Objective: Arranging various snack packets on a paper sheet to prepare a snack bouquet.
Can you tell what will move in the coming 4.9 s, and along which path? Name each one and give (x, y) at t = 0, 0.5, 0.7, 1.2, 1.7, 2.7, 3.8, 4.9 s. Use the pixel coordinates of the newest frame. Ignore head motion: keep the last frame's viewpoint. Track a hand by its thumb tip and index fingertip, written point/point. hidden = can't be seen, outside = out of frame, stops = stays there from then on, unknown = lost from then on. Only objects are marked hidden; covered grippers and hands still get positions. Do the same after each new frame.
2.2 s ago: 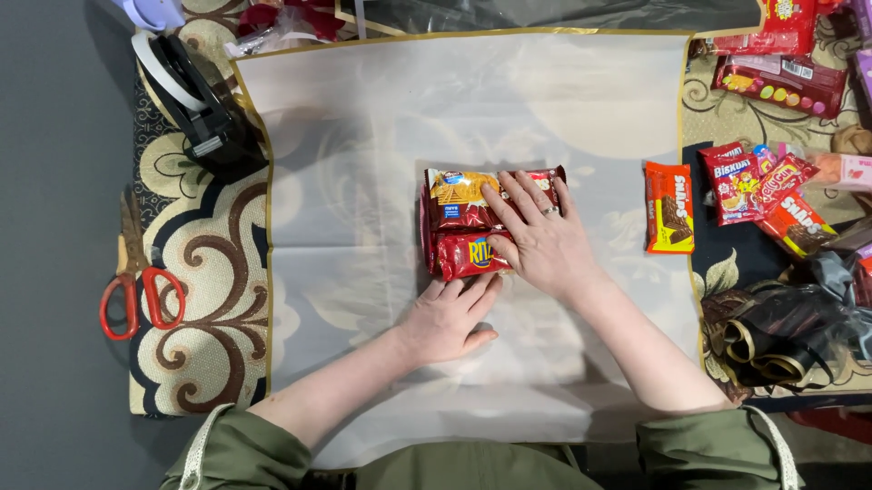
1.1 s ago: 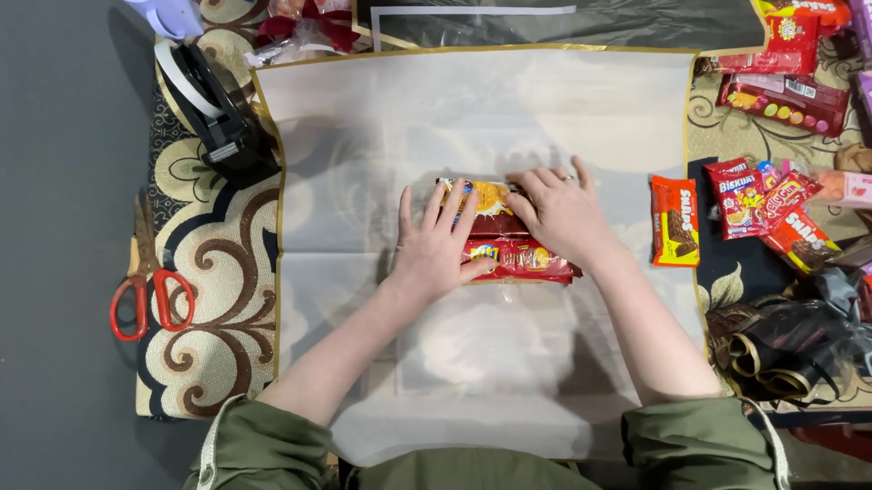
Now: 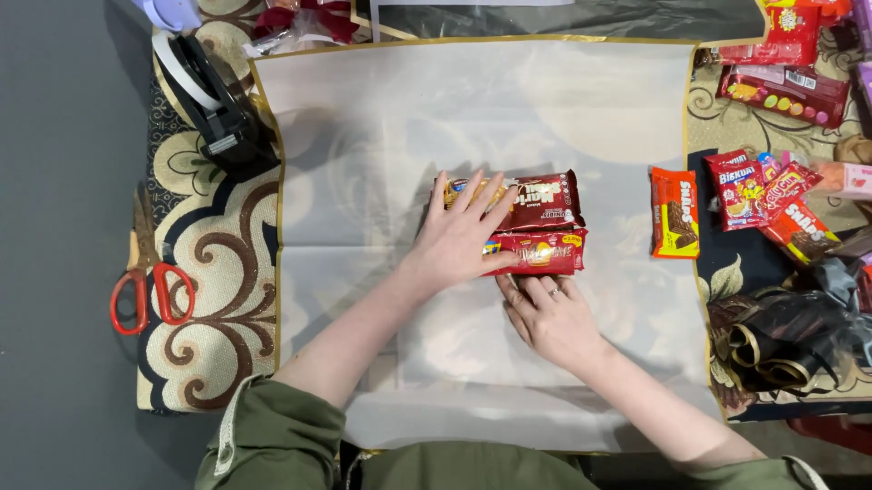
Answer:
strip of clear tape: hidden hidden hidden hidden hidden (214, 125) (311, 297) (288, 255)
left hand: (521, 260)/(516, 191) (508, 251)/(503, 188) (506, 265)/(501, 189) (482, 238)/(470, 171) (339, 171)/(344, 153) (203, 126)/(205, 130) (305, 294)/(308, 305) (231, 146)/(238, 153)
right hand: (506, 302)/(501, 282) (531, 252)/(540, 205) (523, 256)/(533, 208) (579, 244)/(579, 191) (560, 239)/(566, 197) (516, 273)/(503, 258) (313, 304)/(316, 309) (336, 347)/(339, 359)

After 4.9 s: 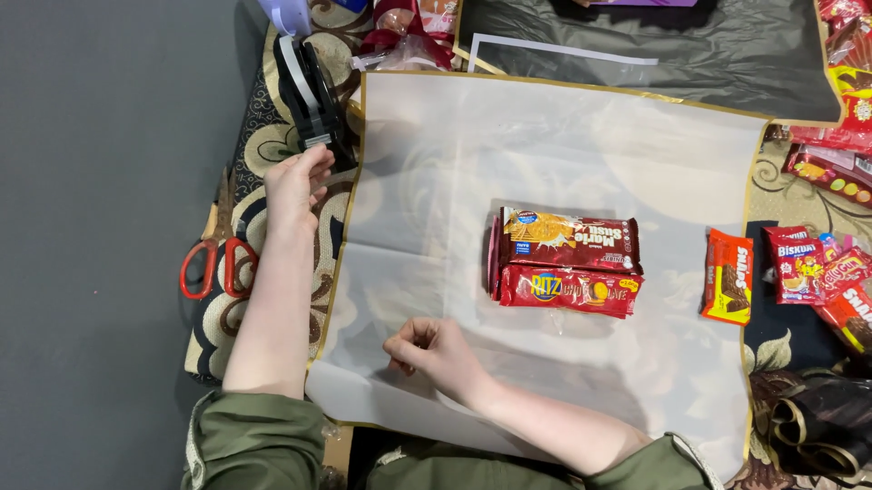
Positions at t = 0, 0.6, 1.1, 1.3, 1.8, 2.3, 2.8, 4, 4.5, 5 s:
strip of clear tape: (357, 252) (358, 254) (357, 253) (357, 253) (359, 251) (360, 250) (362, 256) (570, 303) (570, 300) (564, 299)
left hand: (324, 146)/(327, 153) (329, 149)/(328, 149) (328, 148)/(327, 151) (331, 149)/(328, 152) (331, 149)/(328, 151) (329, 150)/(327, 149) (336, 158)/(334, 162) (575, 203)/(577, 196) (574, 192)/(574, 197) (556, 188)/(563, 196)
right hand: (387, 347)/(389, 358) (384, 349)/(395, 363) (385, 350)/(394, 364) (384, 352)/(394, 365) (386, 349)/(397, 363) (387, 346)/(396, 360) (386, 353)/(395, 366) (571, 406)/(574, 422) (568, 401)/(571, 413) (571, 393)/(573, 404)

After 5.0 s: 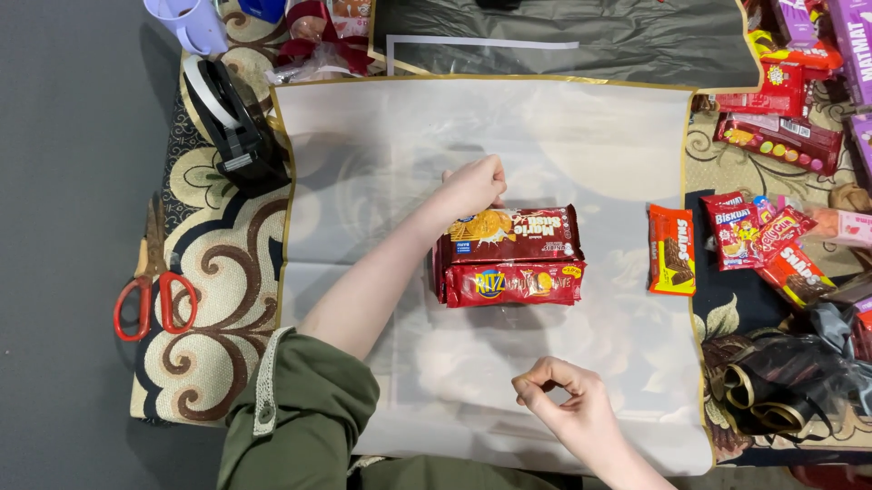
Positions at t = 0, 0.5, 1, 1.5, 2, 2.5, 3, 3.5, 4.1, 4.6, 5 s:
strip of clear tape: (508, 293) (510, 290) (521, 285) (525, 284) (526, 284) (529, 292) (507, 296) (505, 297) (506, 292) stops
left hand: (492, 181)/(500, 188) (492, 189)/(488, 195) (502, 203)/(500, 208) (517, 194)/(490, 208) (516, 209)/(491, 229) (497, 220)/(496, 224) (499, 298)/(502, 221) (483, 325)/(499, 319) (488, 332)/(506, 323) (491, 332)/(499, 317) (490, 333)/(508, 313)
right hand: (521, 387)/(523, 398) (524, 384)/(525, 396) (545, 370)/(548, 385) (549, 358)/(551, 373) (552, 359)/(550, 370) (563, 369)/(562, 383) (509, 387)/(515, 401) (514, 381)/(518, 395) (516, 354)/(514, 364) (516, 339)/(511, 346) (529, 333)/(520, 330)

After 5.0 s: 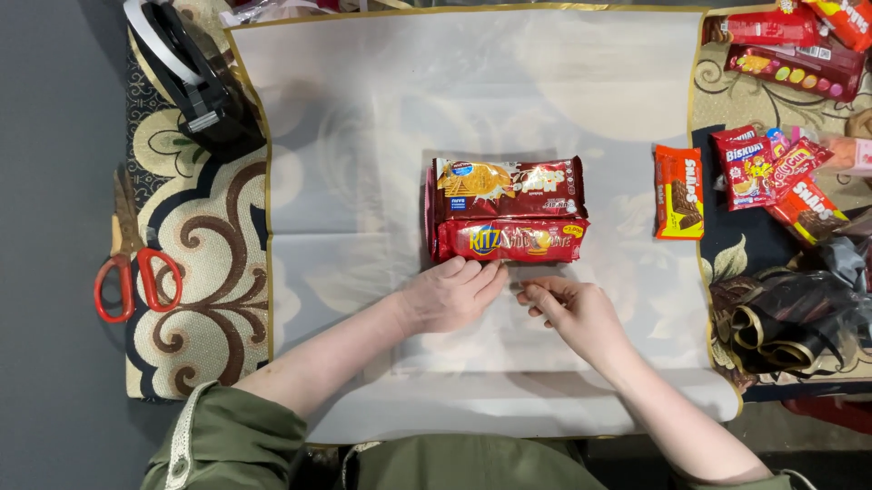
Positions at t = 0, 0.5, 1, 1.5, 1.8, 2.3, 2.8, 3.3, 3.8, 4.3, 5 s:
left hand: (489, 293)/(508, 270) (496, 297)/(503, 272) (504, 307)/(504, 263) (515, 306)/(500, 273) (502, 258)/(507, 220) (488, 228)/(487, 176) (447, 216)/(416, 200) (436, 231)/(427, 249) (442, 209)/(429, 216) (433, 223)/(431, 218) (446, 212)/(428, 209)
right hand: (530, 290)/(521, 288) (532, 295)/(517, 280) (544, 283)/(543, 273) (498, 277)/(492, 220) (500, 275)/(493, 222) (498, 222)/(500, 172) (494, 219)/(501, 168) (493, 222)/(487, 179) (583, 201)/(575, 189) (579, 211)/(582, 188) (568, 212)/(576, 189)

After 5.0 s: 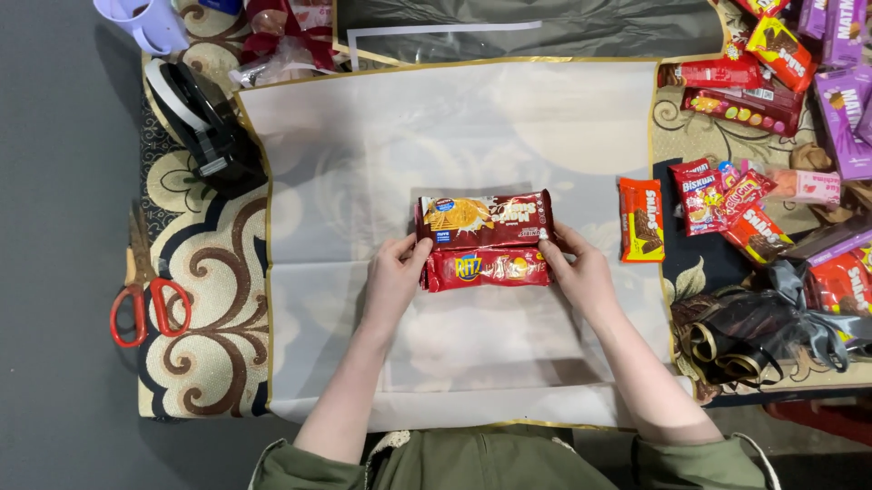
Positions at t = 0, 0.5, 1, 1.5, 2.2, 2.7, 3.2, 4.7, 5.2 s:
orange Snaps packet: (640, 219) (640, 219) (639, 219) (631, 216) (620, 212) (454, 238) (449, 232) (445, 239) (447, 240)
orange Snaps packet: (756, 233) (756, 233) (756, 233) (756, 233) (756, 233) (756, 233) (756, 233) (750, 238) (741, 242)
left hand: (432, 242)/(417, 238) (388, 241)/(403, 219) (406, 247)/(403, 205) (406, 251)/(403, 207) (443, 303)/(432, 234) (439, 298)/(424, 223) (475, 273)/(464, 208) (467, 282)/(455, 216) (472, 283)/(454, 219)
right hand: (539, 241)/(547, 219) (538, 239)/(547, 216) (628, 225)/(658, 205) (613, 233)/(657, 207) (638, 225)/(651, 203) (467, 251)/(481, 222) (499, 277)/(503, 209) (730, 235)/(774, 188) (701, 245)/(764, 195)

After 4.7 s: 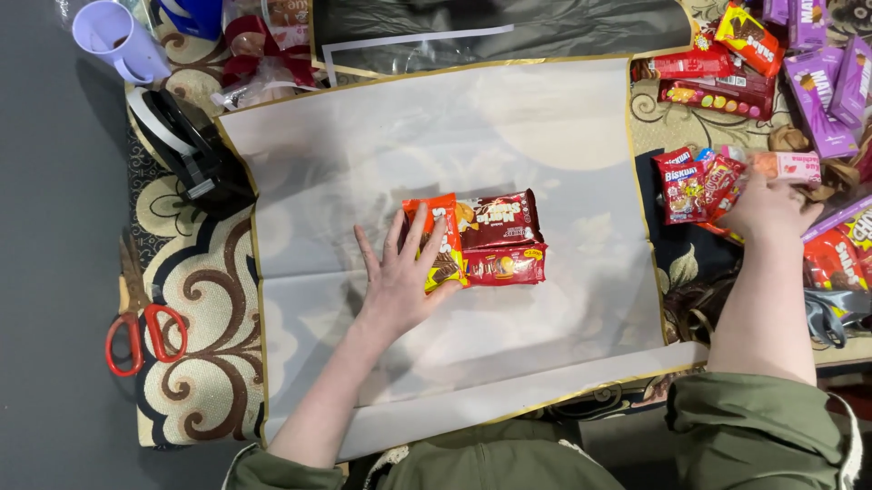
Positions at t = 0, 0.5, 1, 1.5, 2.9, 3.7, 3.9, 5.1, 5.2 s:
orange Snaps packet: (736, 222) (727, 226) (796, 155) (462, 239) (439, 245) stops
small red Biskuat packets: (681, 186) (681, 186) (681, 186) (681, 186) (666, 173) (593, 222) (588, 225) (596, 226) (596, 226)
left hand: (460, 285)/(442, 220) (465, 285)/(442, 223) (450, 279)/(433, 224) (422, 269)/(413, 230) (383, 268)/(380, 229) (422, 275)/(418, 235) (448, 280)/(430, 232) (456, 284)/(434, 235) (455, 284)/(434, 235)
right hand: (716, 221)/(755, 172) (689, 232)/(745, 178) (796, 154)/(829, 148) (456, 230)/(470, 190) (643, 184)/(691, 154) (597, 220)/(613, 203) (589, 226)/(605, 207) (759, 153)/(771, 136) (759, 184)/(762, 136)

